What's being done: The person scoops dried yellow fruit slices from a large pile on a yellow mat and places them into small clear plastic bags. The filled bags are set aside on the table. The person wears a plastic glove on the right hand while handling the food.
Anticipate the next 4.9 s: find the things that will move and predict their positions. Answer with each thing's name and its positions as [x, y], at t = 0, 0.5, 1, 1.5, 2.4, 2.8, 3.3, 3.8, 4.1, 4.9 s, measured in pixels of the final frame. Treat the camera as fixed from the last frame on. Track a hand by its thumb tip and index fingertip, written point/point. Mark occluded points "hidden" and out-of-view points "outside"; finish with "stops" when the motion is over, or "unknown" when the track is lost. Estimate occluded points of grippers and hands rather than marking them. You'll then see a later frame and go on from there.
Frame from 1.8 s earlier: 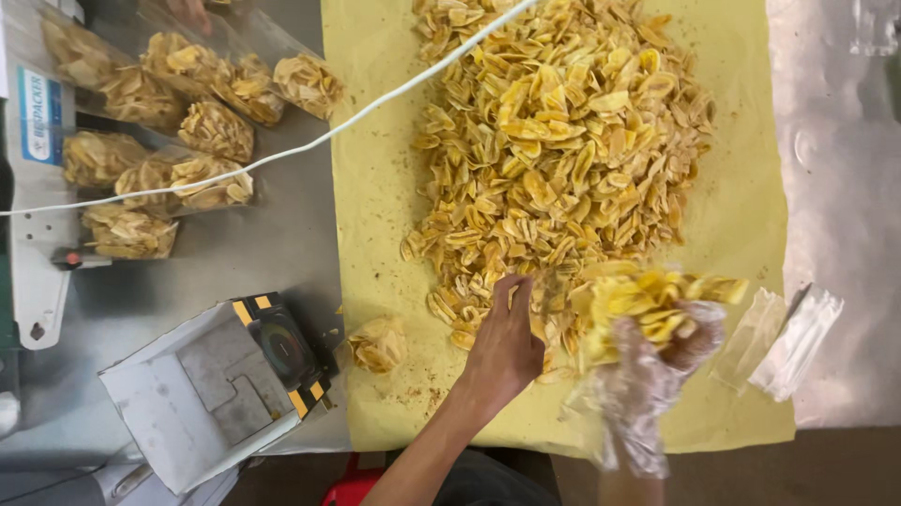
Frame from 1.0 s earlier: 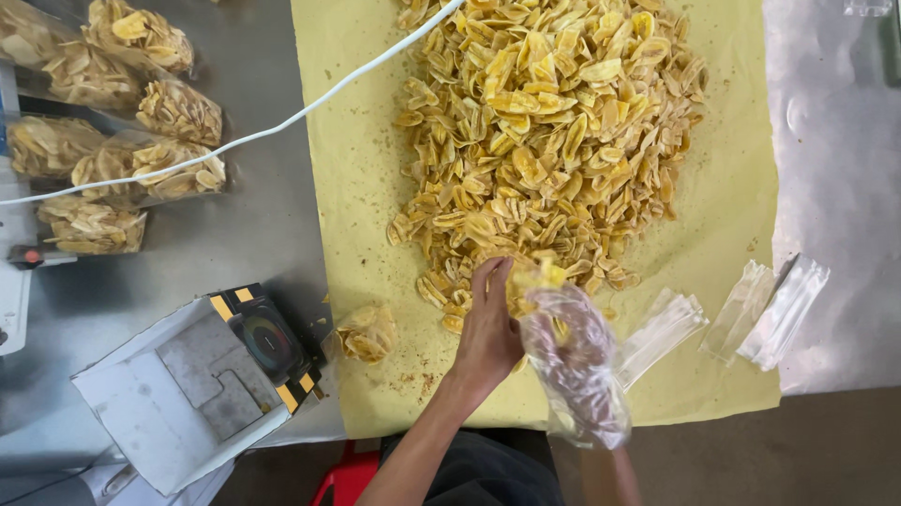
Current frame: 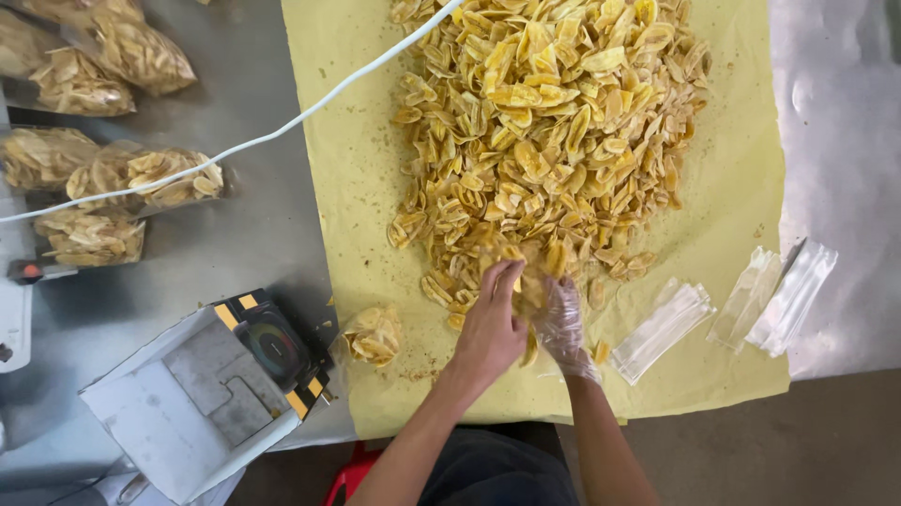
clear plastic bag of fruit slices: [524, 292] [531, 305] [516, 296] [514, 320] [535, 301] [523, 300] [525, 313] [521, 314] [503, 363] [469, 414]
handful of dried yellow fruit slices: [558, 261] [603, 286] [525, 283] hidden hidden hidden hidden hidden hidden hidden
handful of dried yellow fruit slices: hidden hidden hidden hidden [605, 281] [542, 291] hidden hidden hidden hidden
left hand: [515, 327]/[522, 266] [506, 301]/[516, 254] [497, 309]/[508, 252] [499, 334]/[508, 276] [517, 315]/[523, 252] [511, 314]/[520, 252] [504, 334]/[515, 271] [477, 347]/[491, 294] [471, 380]/[490, 322] [440, 428]/[456, 390]
right hand: [527, 307]/[533, 284] [590, 277]/[619, 271] [521, 304]/[528, 283] [521, 281]/[576, 240] [574, 281]/[598, 260] [529, 305]/[549, 289] [556, 313]/[557, 312] [569, 333]/[574, 344] [523, 355]/[528, 356] [507, 438]/[499, 416]

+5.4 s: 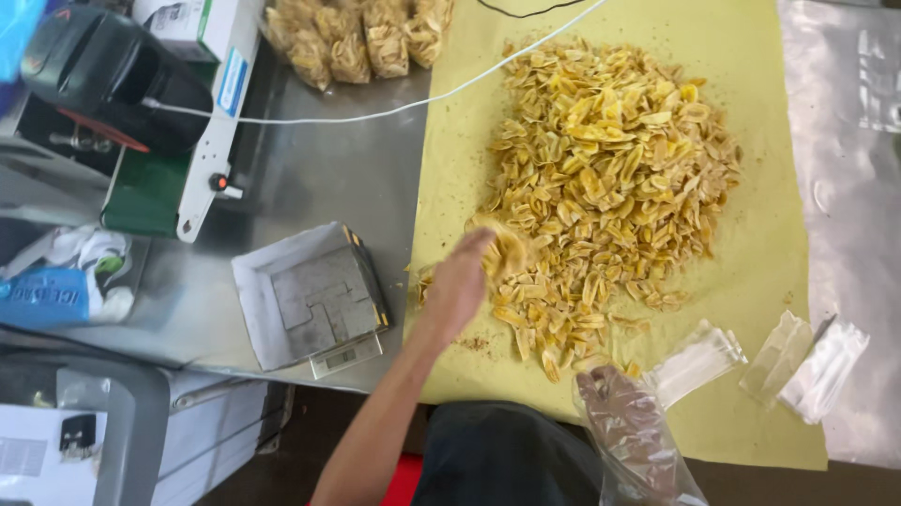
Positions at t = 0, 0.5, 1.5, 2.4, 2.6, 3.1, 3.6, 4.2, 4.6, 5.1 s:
clear plastic bag of fruit slices: [498, 250] [443, 239] [422, 226] stops
clear plastic bag of fruit slices: hidden [699, 359] [738, 332] outside outside outside outside outside outside outside
left hand: [469, 271]/[484, 241] [425, 234]/[426, 231] [672, 340]/[669, 327] [775, 347]/[767, 348] [780, 351]/[770, 355] [782, 357]/[773, 353] [813, 374]/[793, 360] [854, 391]/[859, 362] [849, 409]/[830, 394] [756, 373]/[780, 315]
right hand: [582, 383]/[591, 382] [608, 404]/[617, 395] [778, 468]/[784, 457] [791, 361]/[774, 365] [792, 365]/[773, 368] [803, 377]/[787, 372] [775, 397]/[768, 401] [851, 386]/[854, 390] [829, 393]/[840, 386] [860, 393]/[866, 382]

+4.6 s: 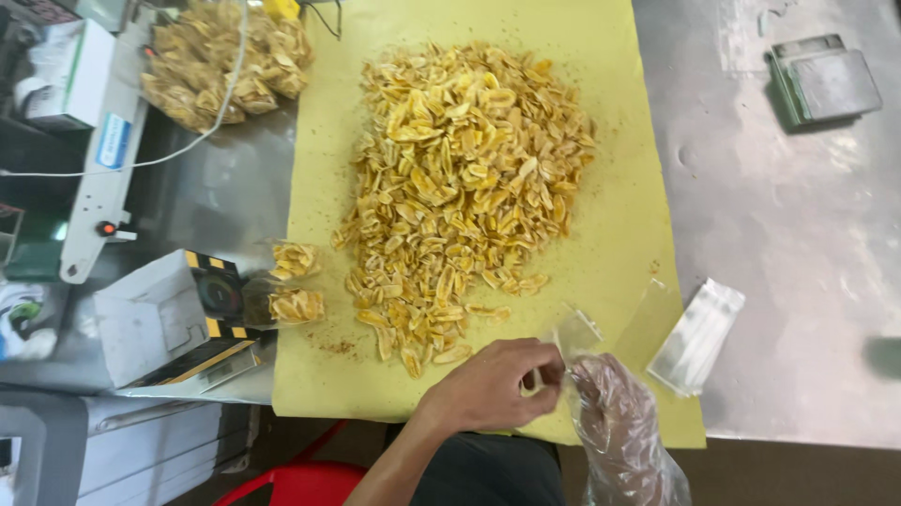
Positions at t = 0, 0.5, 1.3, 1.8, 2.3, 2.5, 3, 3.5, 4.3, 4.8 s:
clear plastic bag of fruit slices: [574, 377] [567, 363] [585, 334] [533, 310] [504, 317] [460, 310] [443, 321] [428, 260] [461, 210] [441, 222]
handful of dried yellow fruit slices: hidden hidden hidden hidden hidden hidden hidden [456, 162] [473, 127] [429, 191]
left hand: [555, 387]/[555, 375] [515, 363]/[529, 304] [568, 388]/[560, 380] [560, 382]/[557, 378] [493, 333]/[494, 318] [441, 306]/[439, 297] [422, 327]/[426, 326] [404, 258]/[415, 246] [452, 223]/[436, 179] [451, 225]/[433, 190]
right hand: [584, 377]/[582, 368] [575, 371]/[577, 359] [602, 340]/[602, 312] [560, 330]/[568, 290] [486, 307]/[509, 274] [460, 323]/[462, 312] [414, 175]/[421, 122] [442, 188]/[449, 155] [454, 140]/[478, 115] [434, 205]/[429, 163]

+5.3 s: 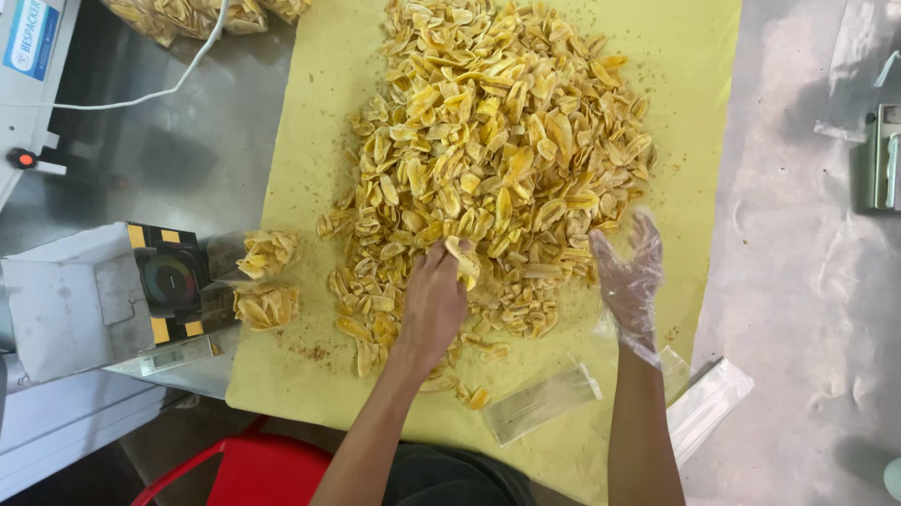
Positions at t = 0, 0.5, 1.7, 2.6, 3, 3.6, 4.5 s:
clear plastic bag of fruit slices: [476, 281] [505, 296] [501, 297] [498, 327] [517, 323] [507, 324] [445, 419]
handful of dried yellow fruit slices: hidden [551, 234] [506, 289] hidden hidden hidden hidden
handful of dried yellow fruit slices: hidden hidden hidden [536, 280] [609, 271] [507, 317] hidden
left hand: [450, 287]/[466, 245] [485, 311]/[486, 257] [476, 328]/[476, 254] [480, 357]/[480, 291] [497, 347]/[492, 288] [491, 339]/[486, 280] [407, 432]/[421, 388]
right hand: [589, 242]/[636, 216] [531, 240]/[561, 230] [479, 318]/[496, 264] [509, 307]/[532, 283] [579, 292]/[591, 282] [507, 332]/[521, 306] [473, 439]/[478, 444]

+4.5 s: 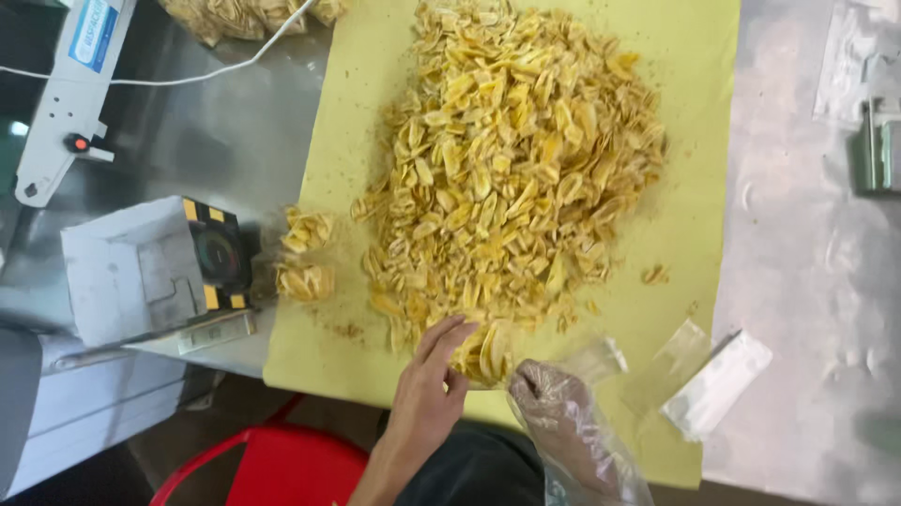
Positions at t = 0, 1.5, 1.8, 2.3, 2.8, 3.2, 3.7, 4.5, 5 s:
clear plastic bag of fruit slices: [489, 351] [371, 371] [362, 365] [297, 318] [288, 314] stops
empty clear plastic bag: hidden [565, 366] [565, 366] [565, 366] [565, 366] [569, 331] [616, 370] outside [788, 485]
left hand: [452, 365]/[465, 322] [354, 395]/[372, 360] [345, 366]/[357, 334] [287, 353]/[291, 335] [528, 368]/[517, 339] [541, 344]/[537, 321] [585, 339]/[584, 339] [708, 426]/[706, 417] [718, 444]/[708, 428]
right hand: [517, 368]/[522, 373] [398, 424]/[406, 419] [392, 400]/[404, 397] [470, 409]/[485, 411] [550, 446]/[558, 450] [687, 475]/[686, 478] [670, 412]/[704, 389] [765, 460]/[752, 455] [753, 472]/[751, 460]

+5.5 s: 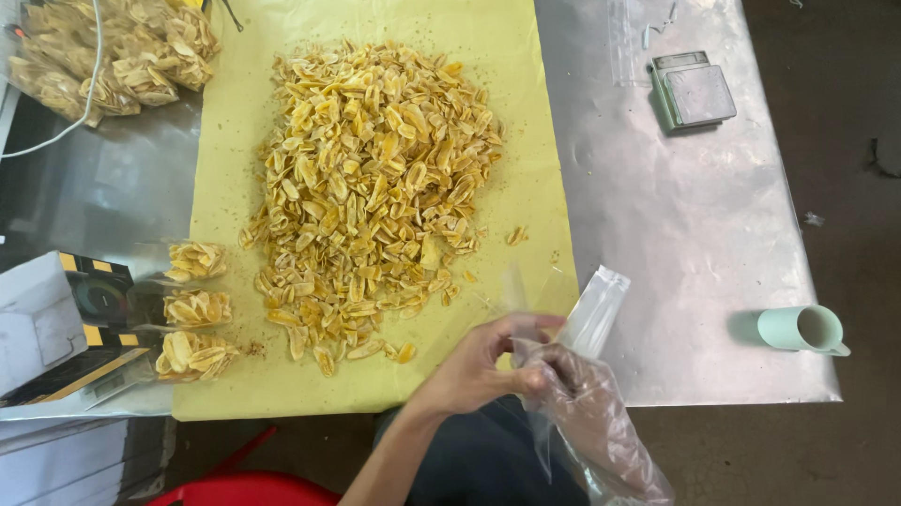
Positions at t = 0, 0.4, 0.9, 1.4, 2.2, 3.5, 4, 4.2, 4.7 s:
empty clear plastic bag: [542, 358] [545, 360] [574, 363] [562, 362] [570, 361] [564, 343] [541, 357] [532, 370] [548, 376]
left hand: [546, 372]/[541, 329] [527, 333]/[541, 343] [523, 345]/[540, 342] [527, 345]/[532, 345] [522, 351]/[533, 338] [526, 357]/[537, 343] [522, 340]/[515, 312] [515, 317]/[501, 291] [543, 356]/[536, 336]
right hand: [540, 364]/[530, 370] [558, 356]/[552, 349] [573, 359]/[567, 355] [570, 362]/[563, 357] [571, 359]/[563, 351] [569, 364]/[564, 349] [553, 371]/[552, 354] [529, 380]/[536, 346] [566, 353]/[561, 342]

